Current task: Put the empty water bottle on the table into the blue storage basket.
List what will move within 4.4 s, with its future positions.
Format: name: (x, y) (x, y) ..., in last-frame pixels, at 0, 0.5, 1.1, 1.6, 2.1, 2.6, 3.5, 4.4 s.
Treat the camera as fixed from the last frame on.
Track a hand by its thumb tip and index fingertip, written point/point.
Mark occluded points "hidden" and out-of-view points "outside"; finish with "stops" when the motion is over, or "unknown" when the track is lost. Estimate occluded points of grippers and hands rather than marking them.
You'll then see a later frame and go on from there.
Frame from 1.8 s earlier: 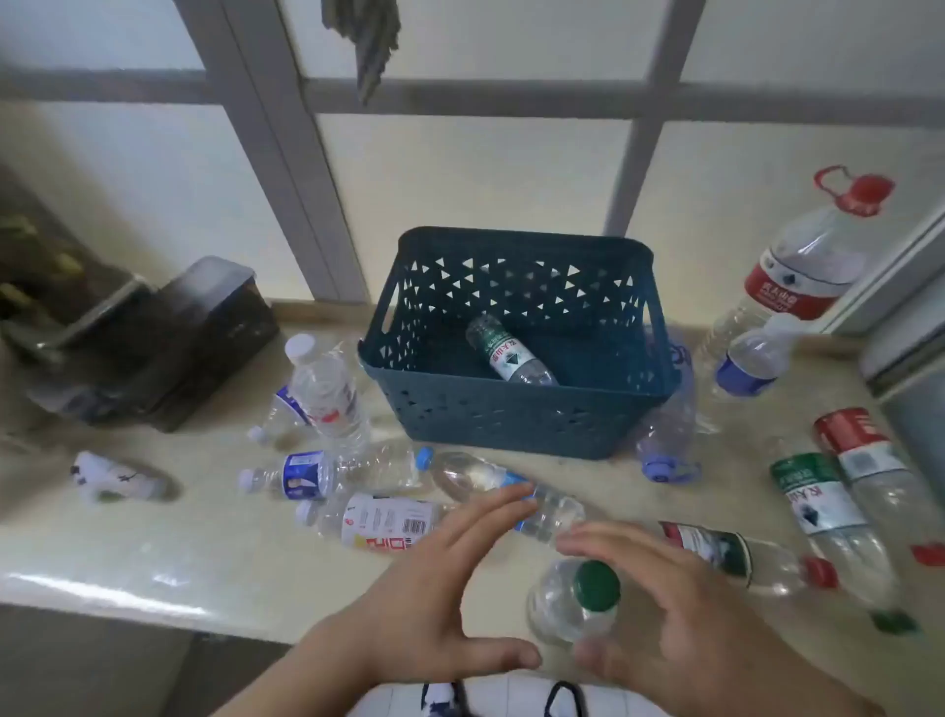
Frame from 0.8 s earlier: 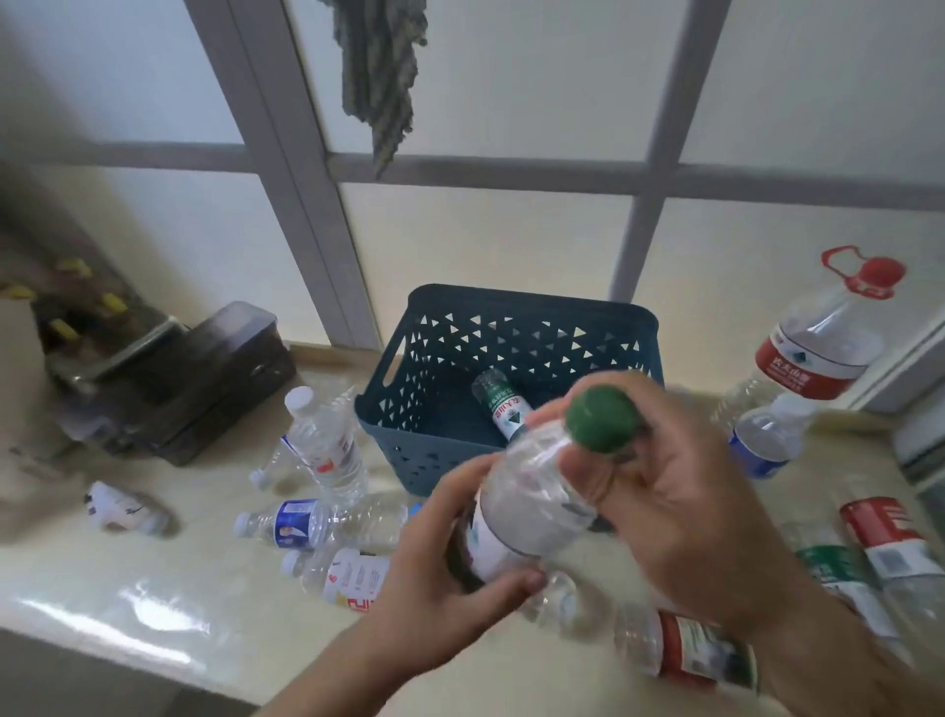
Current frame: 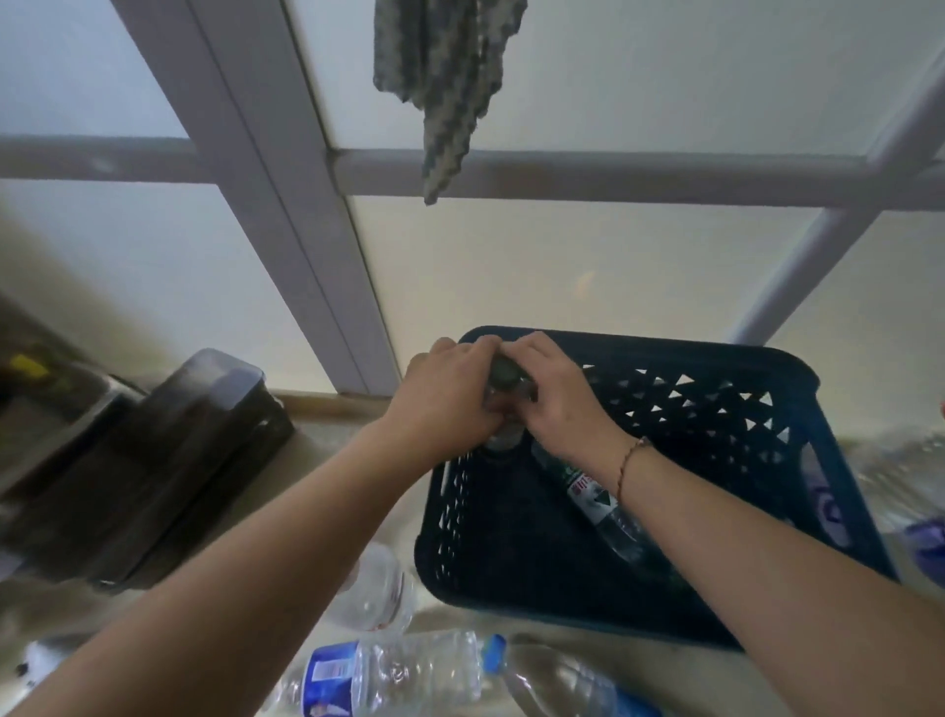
small green-capped water bottle: (598, 506) (598, 506) (605, 496) (651, 418) (613, 410) (582, 410) (587, 448) (587, 448)
left hand: (499, 402)/(497, 359) (512, 394)/(510, 319) (612, 516)/(652, 494) (652, 457)/(650, 395) (621, 397)/(632, 360) (584, 370)/(612, 347) outside outside
right hand: (499, 390)/(487, 357) (509, 385)/(513, 338) (654, 601)/(661, 561) (672, 417)/(682, 402) (615, 411)/(608, 391) (539, 457)/(564, 429) outside outside

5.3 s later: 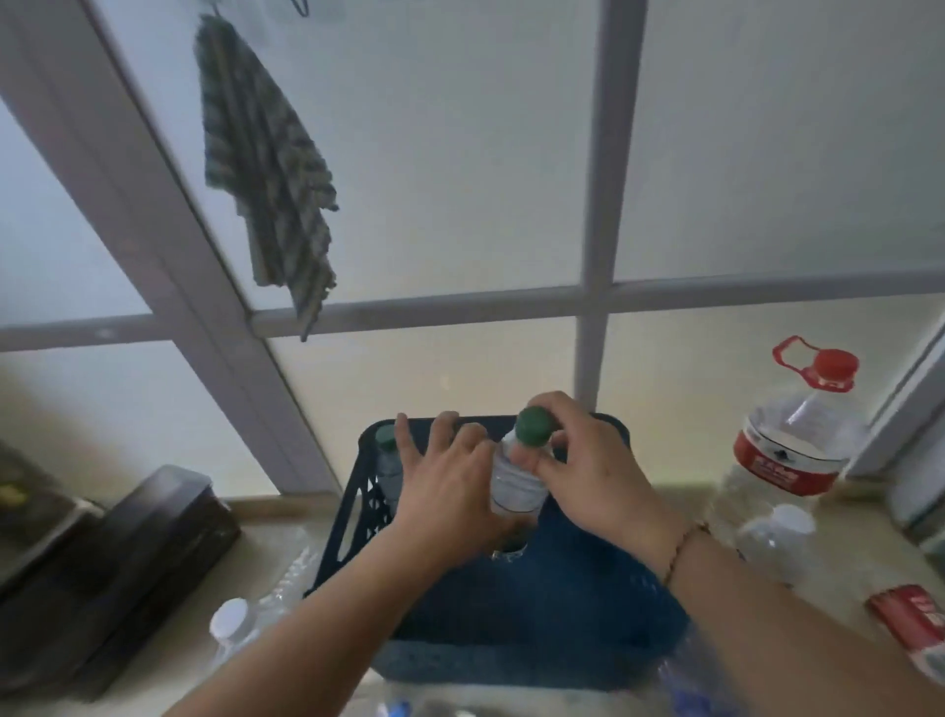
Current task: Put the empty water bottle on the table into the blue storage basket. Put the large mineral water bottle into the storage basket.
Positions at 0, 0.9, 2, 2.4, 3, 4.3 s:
small green-capped water bottle: (518, 480) (489, 487) (487, 473) stops
blue-capped water bottle: (406, 710) (406, 710) outside outside (385, 527) (387, 504)
left hand: (542, 513)/(503, 443) (473, 479)/(466, 432) outside outside (437, 586)/(372, 486) (659, 484)/(660, 452)
right hand: (506, 444)/(522, 424) (471, 463)/(483, 441) outside/(464, 699) outside/(474, 663) (360, 601)/(366, 472) (723, 419)/(730, 402)

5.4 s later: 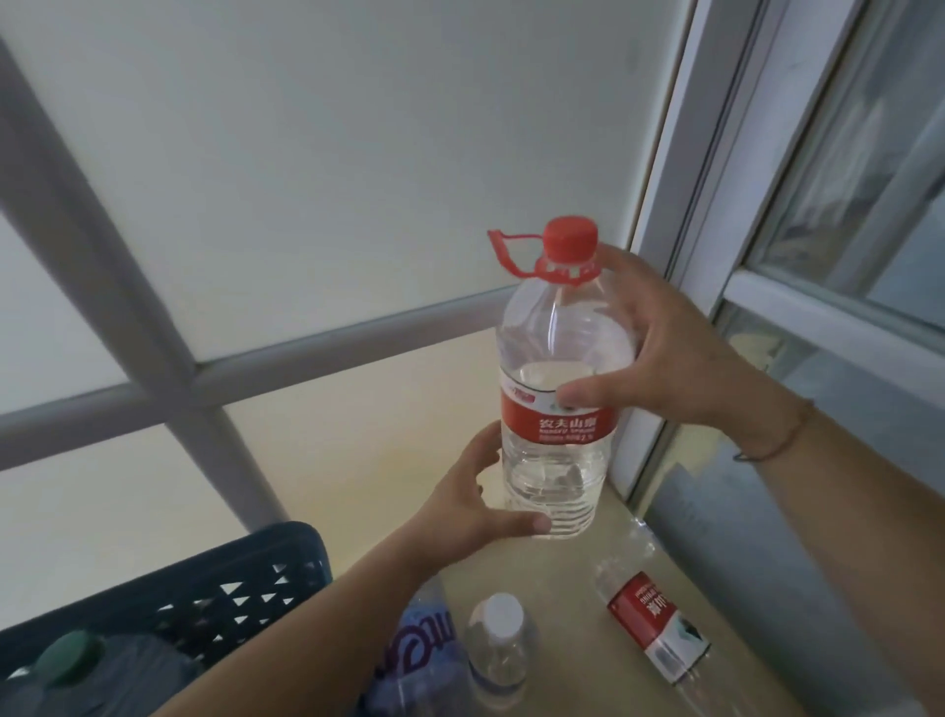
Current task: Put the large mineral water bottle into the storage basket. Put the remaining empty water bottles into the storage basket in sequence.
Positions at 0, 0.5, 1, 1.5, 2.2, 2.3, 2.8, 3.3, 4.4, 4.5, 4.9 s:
large water bottle with red cap and handle: (558, 399) (463, 297) (293, 514) (295, 585) (273, 595) (269, 600) (258, 608) (253, 609) (239, 623) stops
left hand: (558, 514)/(520, 422) (398, 510)/(344, 361) (217, 671)/(160, 531) (226, 672)/(162, 566) (251, 659)/(140, 546) (248, 669)/(136, 551) (238, 683)/(131, 549) (239, 666)/(142, 537) outside outside outside
right hand: (553, 396)/(563, 253) (273, 238)/outside (107, 626)/(65, 424) (161, 678)/(145, 533) (229, 666)/(190, 505) (224, 674)/(196, 513) (193, 699)/(191, 524) (189, 683)/(204, 534) outside outside outside

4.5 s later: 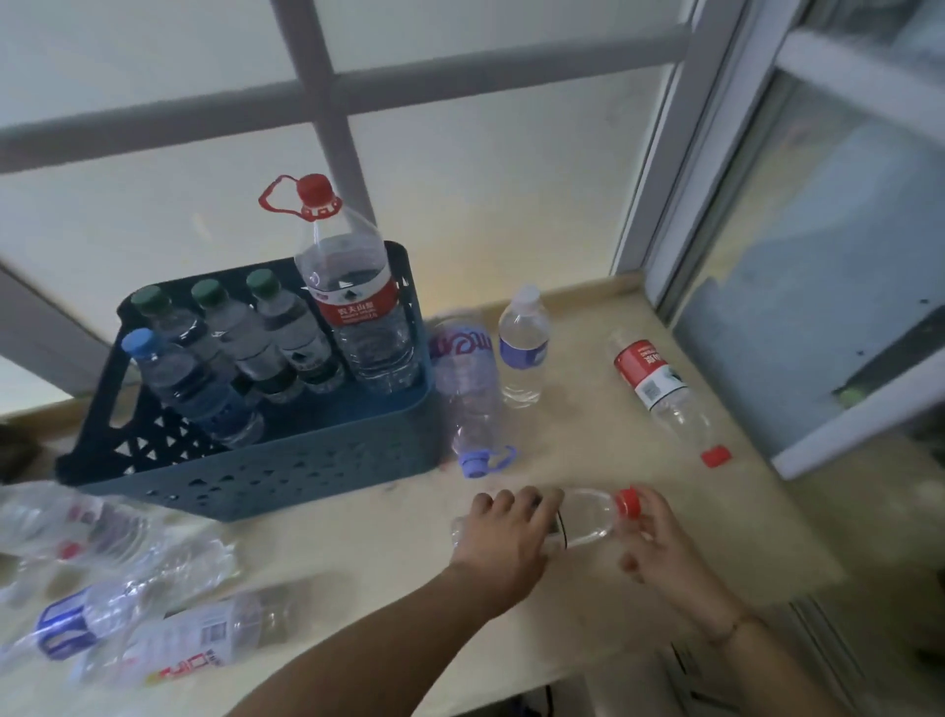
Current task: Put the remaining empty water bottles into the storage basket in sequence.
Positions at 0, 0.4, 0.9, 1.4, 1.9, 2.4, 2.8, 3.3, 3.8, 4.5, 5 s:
red-capped bottle with picture label: (554, 520) (541, 460) (185, 326) (242, 372) (236, 371) (254, 378) stops
red-capped bottle with red and white label: (661, 389) (661, 389) (661, 389) (661, 389) (661, 389) (661, 389) (654, 402) (645, 296) (280, 345) (290, 369) (296, 365)
left hand: (543, 556)/(552, 495) (553, 511)/(515, 421) (211, 338)/(154, 278) (213, 349)/(197, 328) (243, 380)/(178, 298) (633, 460)/(657, 412) (634, 417)/(683, 381) (688, 336)/(653, 212) (242, 352)/(206, 281) (210, 361)/(199, 301) (55, 606)/(43, 584)
right hand: (611, 512)/(621, 489) (569, 410)/(572, 370) (114, 293)/(111, 230) (206, 338)/(180, 319) (255, 352)/(246, 304) (684, 453)/(706, 426) (698, 444)/(714, 428) (659, 187)/(690, 129) (211, 297)/(217, 264) (256, 352)/(249, 301) (121, 428)/(118, 414)

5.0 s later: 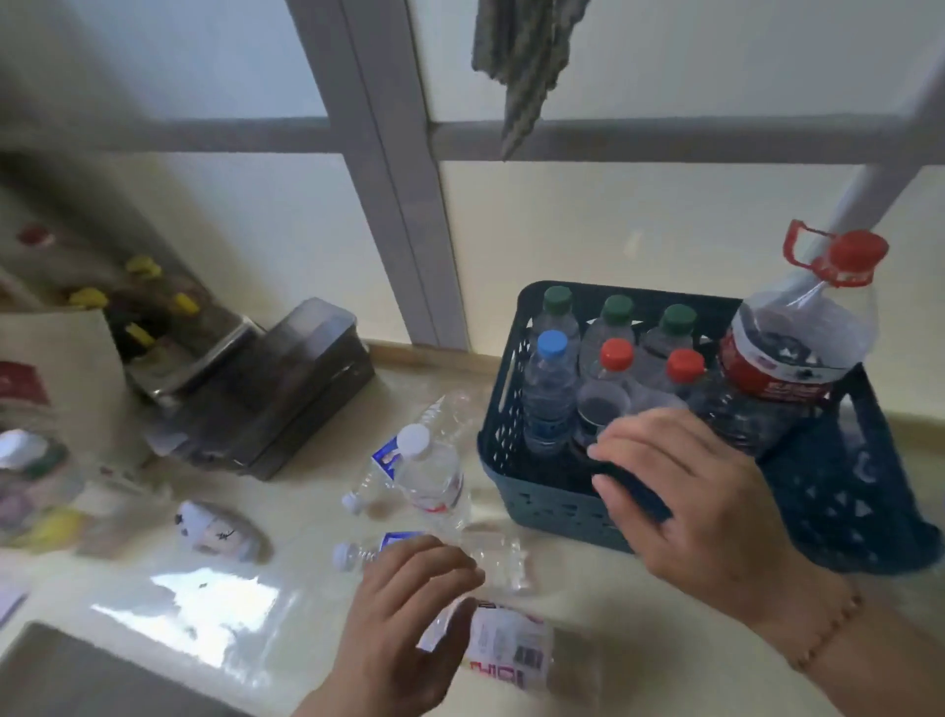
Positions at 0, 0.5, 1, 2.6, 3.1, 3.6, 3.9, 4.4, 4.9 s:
white-capped bottle with blue label: (436, 559) (435, 561) (450, 562) (531, 436) (540, 441) stops
large purple-tinted bottle with handle: (880, 503) (880, 503) (880, 503) (880, 503) (880, 503) (880, 503) (869, 515) outside outside
left hand: (473, 593)/(480, 573) (362, 589)/(352, 544) (380, 579)/(368, 556) (535, 399)/(538, 375) unknown
right hand: (606, 463)/(602, 445) (435, 626)/(433, 597) (403, 626)/(402, 547) (522, 445)/(523, 382) (634, 454)/(651, 403) outside (824, 603)/(872, 568) unknown

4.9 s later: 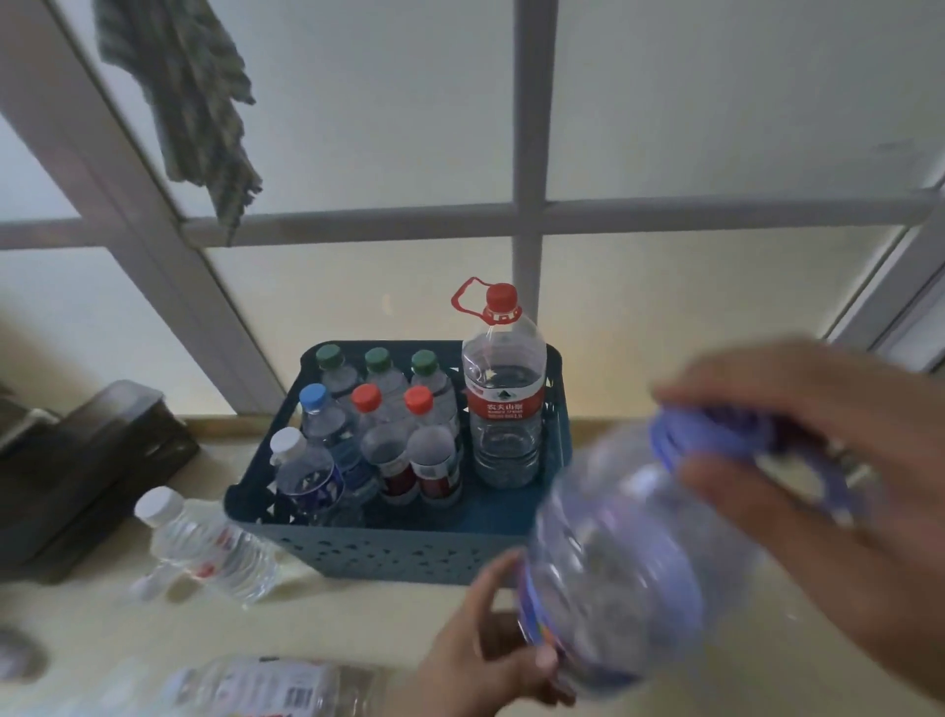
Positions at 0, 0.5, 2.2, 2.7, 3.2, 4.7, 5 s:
large purple-tinted bottle with handle: (628, 562) (503, 415) (514, 481) stops
white-capped bottle with blue label: (668, 483) (668, 483) (705, 492) (501, 347) (341, 457) (302, 460) (302, 460)
white-capped clear bottle with red-marked label: (210, 547) (210, 547) (210, 547) (210, 547) (210, 547) (184, 559) (121, 459)
left hand: (574, 696)/(547, 564) (521, 481)/(495, 387) (740, 539)/(689, 463) (524, 438)/(466, 322) (340, 460)/(333, 427) (222, 581)/(190, 536) (153, 517)/(90, 435)
right hand: (653, 590)/(610, 527) (482, 338)/(465, 302) (713, 471)/(712, 439) (431, 234)/(462, 225) (322, 429)/(337, 414) (151, 548)/(166, 503) (69, 400)/(68, 339)

